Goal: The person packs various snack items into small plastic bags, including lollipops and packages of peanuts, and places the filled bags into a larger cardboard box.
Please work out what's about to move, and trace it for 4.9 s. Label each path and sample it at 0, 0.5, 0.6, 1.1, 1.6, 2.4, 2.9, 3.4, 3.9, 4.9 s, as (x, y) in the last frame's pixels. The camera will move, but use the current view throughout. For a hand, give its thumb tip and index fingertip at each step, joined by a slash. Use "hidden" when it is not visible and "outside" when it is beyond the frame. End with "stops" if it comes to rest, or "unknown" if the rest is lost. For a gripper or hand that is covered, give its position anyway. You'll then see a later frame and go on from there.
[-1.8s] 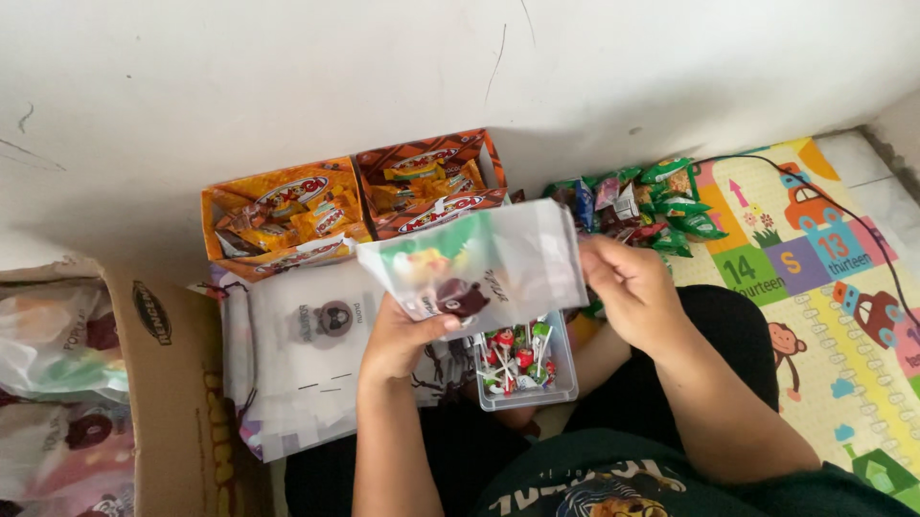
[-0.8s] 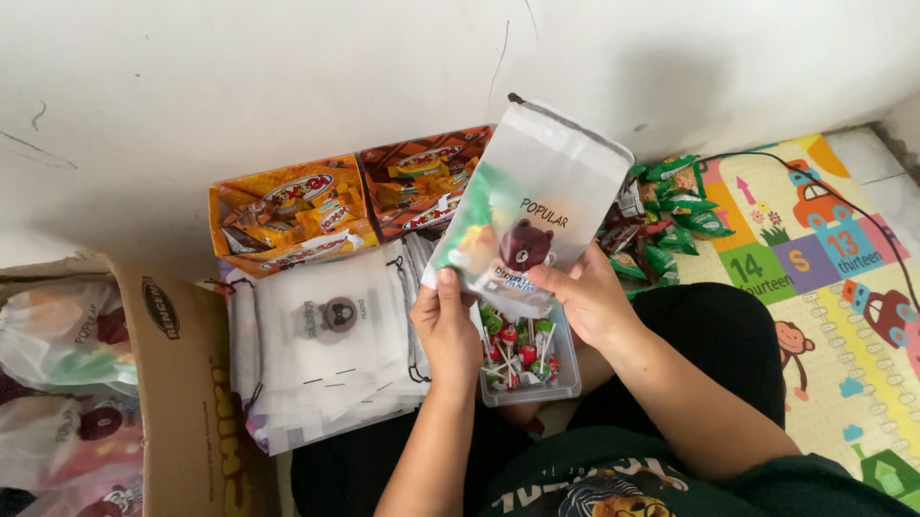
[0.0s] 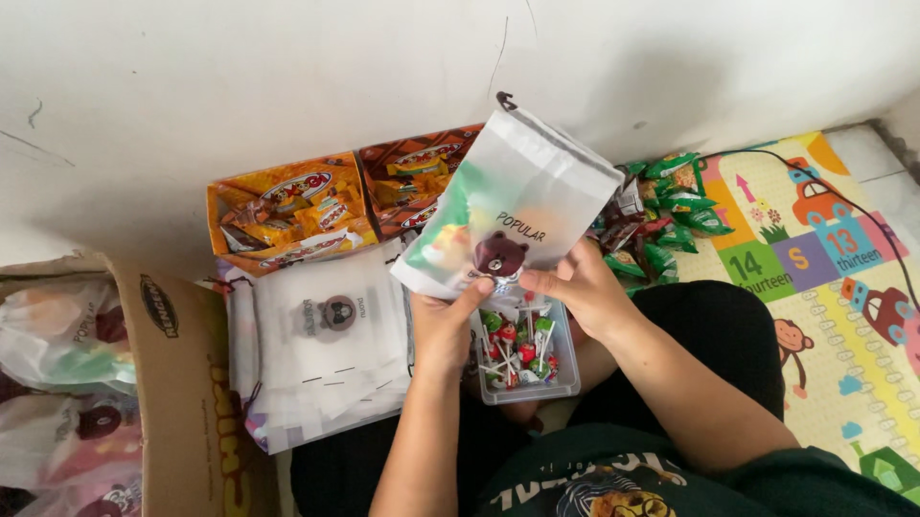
frosted bear drawstring bag with snacks: (510, 213) (410, 209) (407, 210) (441, 232) (465, 290) (484, 239) (545, 202) (510, 259) (503, 267) (471, 266)
red lollipop: hidden hidden hidden (513, 313) (631, 212) (491, 239) (509, 246) (527, 253) hidden hidden
left hand: (500, 279)/(462, 234) (412, 271)/(384, 235) (398, 274)/(375, 239) (378, 285)/(402, 259) (417, 302)/(419, 258) (437, 288)/(453, 245) (496, 279)/(487, 241) (507, 301)/(482, 268) (477, 280)/(460, 265) (415, 239)/(414, 233)
right hand: (509, 276)/(518, 223) (514, 292)/(512, 270) (513, 310)/(505, 296) (524, 325)/(522, 319) (675, 228)/(687, 227) (582, 261)/(594, 244) (529, 232)/(541, 207) (506, 289)/(505, 234) (513, 259)/(512, 258) (552, 196)/(491, 183)

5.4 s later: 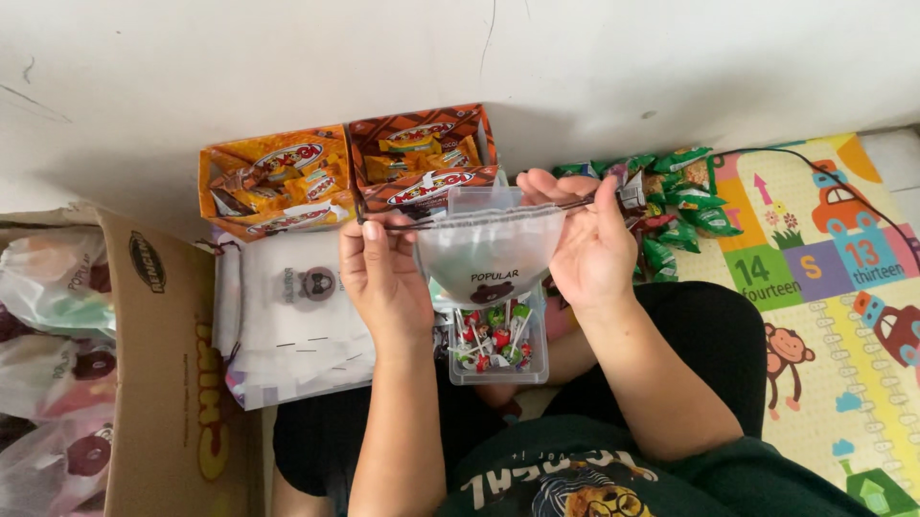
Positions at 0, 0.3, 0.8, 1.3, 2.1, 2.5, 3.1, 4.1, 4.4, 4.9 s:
frosted bear drawstring bag with snacks: (489, 256) (492, 263) (501, 265) (512, 254) (487, 236) (501, 219) (491, 228) (504, 241) (503, 238) (495, 247)
left hand: (366, 227)/(375, 226) (331, 242)/(340, 244) (357, 239)/(356, 239) (514, 294)/(490, 246) (413, 225)/(421, 209) (462, 250)/(461, 239) (460, 254)/(448, 255) (504, 268)/(496, 250) (507, 271)/(501, 265) (492, 259)/(484, 256)
right hand: (614, 183)/(564, 181) (650, 171)/(623, 191) (494, 252)/(496, 204) (497, 205)/(507, 192) (535, 237)/(534, 212) (538, 223)/(552, 208) (541, 239)/(551, 240) (549, 247)/(553, 253) (526, 266)/(530, 262) (500, 297)/(517, 276)

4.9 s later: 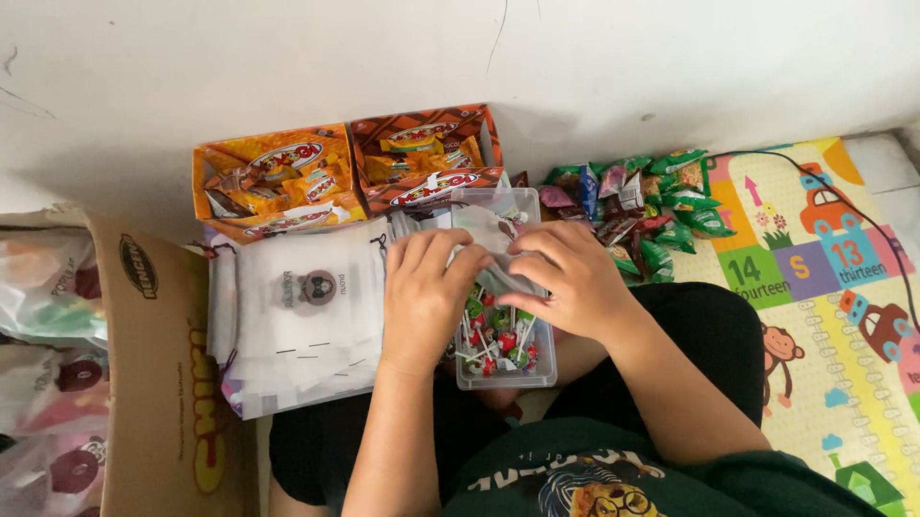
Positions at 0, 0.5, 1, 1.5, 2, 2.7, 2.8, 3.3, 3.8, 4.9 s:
frosted bear drawstring bag with snacks: (492, 244) (495, 240) (491, 244) (491, 249) (490, 233) (464, 232) (461, 231) (452, 222) (453, 224) (451, 259)
left hand: (489, 256)/(481, 253) (462, 243)/(424, 217) (436, 260)/(431, 214) (422, 232)/(420, 231) (441, 263)/(433, 203) (491, 295)/(447, 206) (493, 279)/(449, 203) (486, 248)/(440, 194) (478, 246)/(428, 192) (481, 305)/(415, 246)
right hand: (496, 295)/(514, 274) (506, 290)/(511, 282) (499, 293)/(504, 303) (502, 296)/(487, 299) (492, 315)/(501, 307) (535, 270)/(540, 248) (535, 269)/(540, 248) (514, 258)/(507, 260) (491, 272)/(491, 273) (502, 278)/(500, 257)

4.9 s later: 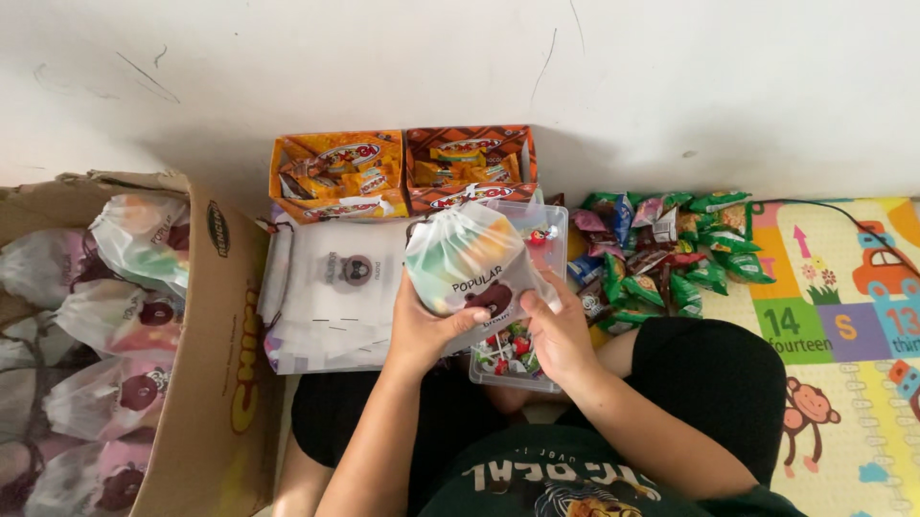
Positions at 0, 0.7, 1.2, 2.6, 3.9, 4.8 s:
frosted bear drawstring bag with snacks: (471, 266) (273, 297) (60, 344) (183, 315) stops
green Garuda Rosta peanut packet: hidden hidden hidden hidden (742, 260) (556, 244)
left hand: (493, 312)/(441, 249) (305, 327)/(250, 296) (73, 328)/(33, 337) (142, 333)/(127, 315) (519, 225)/(522, 205) (568, 257)/(555, 216)
right hand: (517, 290)/(518, 270) (506, 301)/(507, 265) (518, 292)/(514, 270) (713, 212)/(718, 203) (705, 272)/(709, 267) (573, 238)/(577, 223)

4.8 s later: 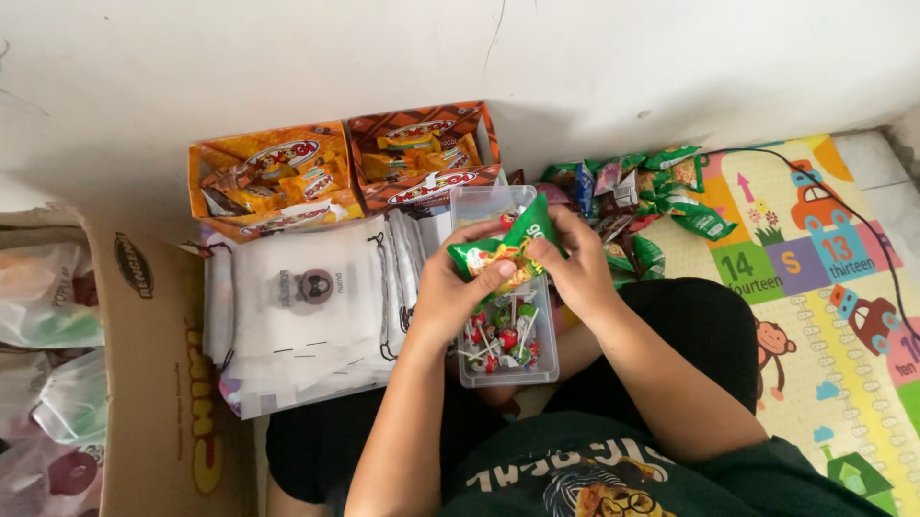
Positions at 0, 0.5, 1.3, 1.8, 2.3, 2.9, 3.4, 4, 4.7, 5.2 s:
green Garuda Rosta peanut packet: (503, 250) (516, 233) (498, 207) (507, 208) (508, 208) (505, 204) (496, 195) stops
brown Hello Panda packet: hidden hidden hidden hidden hidden (604, 191) (522, 233) (522, 228) (495, 227) (487, 227)
left hand: (518, 265)/(498, 219) (526, 250)/(500, 227) (474, 239)/(461, 216) (500, 252)/(495, 227) (501, 250)/(499, 231) (519, 251)/(516, 231) (502, 263)/(496, 235) (503, 256)/(483, 213) (486, 266)/(502, 243) (458, 236)/(458, 213)
right hand: (520, 242)/(522, 223) (533, 236)/(546, 207) (503, 225)/(538, 170) (592, 189)/(596, 187) (610, 227)/(617, 220) (609, 202)/(664, 165) (531, 253)/(554, 199) (519, 246)/(540, 193) (510, 246)/(520, 236) (428, 168)/(431, 164)

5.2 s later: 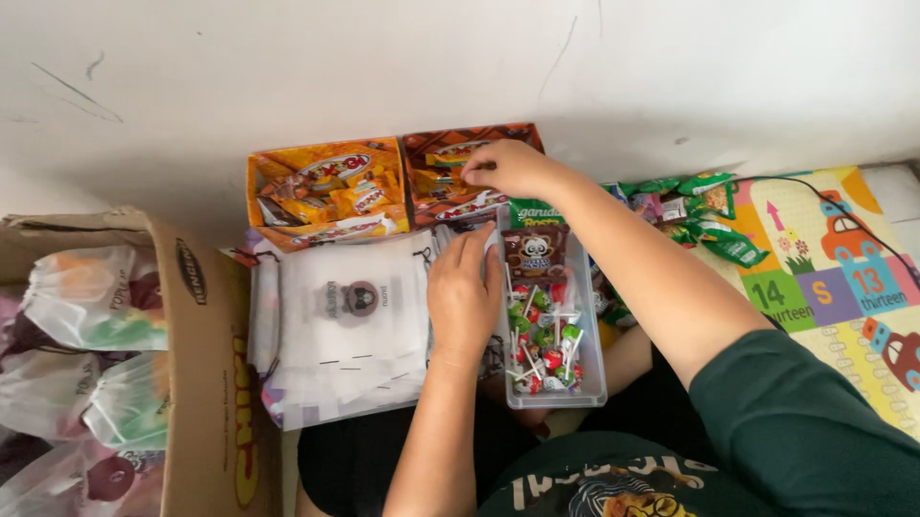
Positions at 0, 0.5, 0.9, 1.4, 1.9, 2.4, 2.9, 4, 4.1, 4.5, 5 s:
orange wrapped wafer bar: (457, 184) (458, 154) (521, 254) (542, 247) (536, 256) (520, 261) (518, 262) hidden hidden hidden hidden
empty frosted bear drawstring bag: (348, 316) (348, 316) (348, 316) (348, 316) (348, 316) (341, 306) (385, 297) (471, 263) (465, 261) (434, 295) (413, 291)
left hand: (493, 248)/(494, 226) (476, 240)/(474, 218) (516, 269)/(521, 240) (523, 245)/(510, 237) (423, 250)/(397, 238) (409, 273)/(403, 277) (461, 260)/(448, 251) (443, 273)/(386, 219) (419, 269)/(376, 215) (500, 267)/(481, 246) (501, 272)/(486, 248)
right hand: (461, 182)/(462, 177) (492, 147)/(486, 147) (531, 244)/(535, 257) (546, 264)/(543, 235) (535, 261)/(543, 245) (526, 266)/(535, 253) (518, 264)/(521, 254) (531, 250)/(551, 201) (537, 250)/(569, 198) (519, 257)/(513, 234) (510, 289)/(519, 224)

